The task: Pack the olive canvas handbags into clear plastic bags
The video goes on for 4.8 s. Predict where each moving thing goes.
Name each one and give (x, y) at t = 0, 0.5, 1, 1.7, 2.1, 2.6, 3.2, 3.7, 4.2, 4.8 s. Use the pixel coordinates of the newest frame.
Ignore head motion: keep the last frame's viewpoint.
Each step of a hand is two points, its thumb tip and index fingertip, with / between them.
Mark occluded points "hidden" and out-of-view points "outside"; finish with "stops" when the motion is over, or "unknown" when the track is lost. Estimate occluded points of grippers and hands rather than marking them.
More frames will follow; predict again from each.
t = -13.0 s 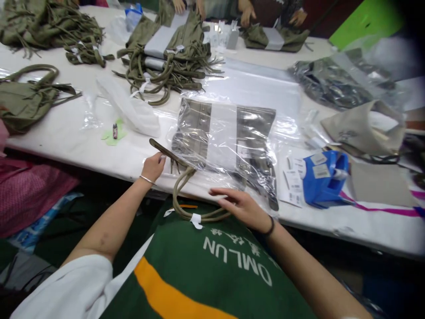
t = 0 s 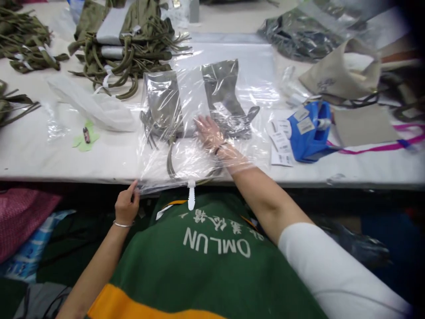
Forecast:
olive canvas handbag with white paper band: (195, 105) (195, 109) (195, 109) (196, 102) (196, 111) (195, 105) (195, 124) (197, 125) (199, 114) (203, 117)
clear plastic bag: (197, 129) (199, 135) (194, 136) (197, 129) (197, 128) (196, 129) (195, 149) (196, 145) (198, 134) (202, 139)
left hand: (137, 193)/(136, 183) (139, 197)/(140, 184) (145, 154)/(150, 147) (173, 93)/(169, 84) (170, 89)/(163, 81) (162, 96)/(153, 85) (151, 137)/(143, 132) (169, 99)/(160, 91) unknown
right hand: (202, 134)/(200, 122) (251, 187)/(248, 173) (224, 164)/(216, 148) (199, 82)/(201, 71) (223, 78)/(225, 76) (229, 89)/(238, 76) (236, 130)/(249, 123) (219, 96)/(227, 86) (221, 98)/(227, 88) (282, 165)/(279, 150)

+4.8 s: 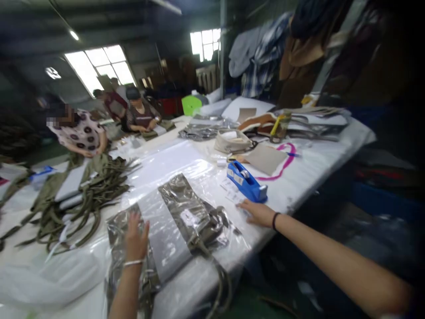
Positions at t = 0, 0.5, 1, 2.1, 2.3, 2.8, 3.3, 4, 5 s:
clear plastic bag: (174, 253) (174, 253) (174, 253) (174, 253) (174, 253) (174, 253) (174, 253) (174, 253) (166, 249)
white barcode label: (242, 207) (220, 212) (178, 258) (184, 266) (188, 264) (194, 267) (195, 257) (193, 256) (125, 218)
left hand: (145, 221)/(138, 209) (178, 235)/(178, 223) (166, 254)/(164, 239) (179, 267)/(170, 244) (177, 270)/(171, 252) (190, 275)/(192, 267) (189, 263)/(189, 260) (192, 272)/(193, 261) (123, 240)/(120, 230)
right hand: (246, 218)/(235, 205) (223, 215)/(226, 216) (182, 271)/(181, 264) (193, 280)/(193, 278) (193, 273)/(197, 274) (195, 270)/(196, 271) (203, 264)/(202, 264) (197, 257)/(198, 266) (124, 216)/(130, 220)

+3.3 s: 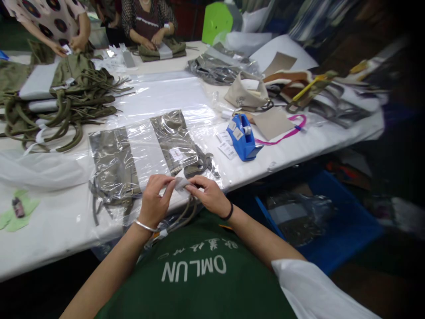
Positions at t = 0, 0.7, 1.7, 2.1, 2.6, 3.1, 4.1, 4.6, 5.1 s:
olive canvas handbag with white paper band: (147, 158) (147, 158) (151, 159) (151, 158) (151, 158) (151, 158) (149, 159) (120, 130) (152, 132)
clear plastic bag: (151, 177) (151, 177) (153, 174) (149, 173) (149, 173) (149, 173) (154, 180) (125, 152) (153, 147)
white barcode label: (181, 182) (179, 180) (113, 140) (116, 146) (118, 147) hidden hidden hidden hidden
left hand: (174, 183)/(175, 182) (175, 191)/(179, 183) (112, 159)/(109, 150) (113, 160)/(109, 149) (113, 161)/(115, 152) (113, 161)/(114, 152) (109, 175)/(106, 182) (102, 146)/(105, 148) (191, 120)/(184, 124)
right hand: (187, 187)/(186, 188) (184, 178)/(182, 187) (113, 138)/(120, 143) (115, 144)/(122, 146) (116, 144)/(123, 138) (115, 158)/(115, 147) (142, 164)/(144, 152) (126, 130)/(127, 124) unknown

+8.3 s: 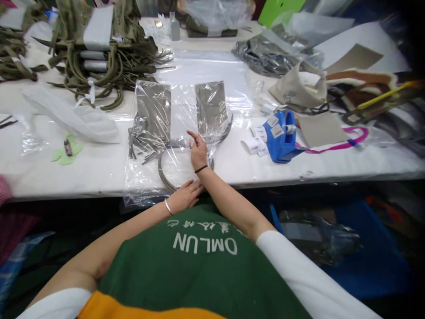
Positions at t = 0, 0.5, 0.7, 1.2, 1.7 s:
clear plastic bag: (178, 136) (179, 134) (178, 134) (185, 129) (182, 135)
left hand: (200, 199)/(207, 189) (133, 195)/(133, 197) (129, 193)/(132, 193) (188, 143)/(183, 148) (176, 145)/(171, 149)
right hand: (192, 138)/(187, 130) (149, 167)/(161, 144) (149, 170)/(158, 147) (169, 156)/(164, 156) (187, 151)/(175, 157)

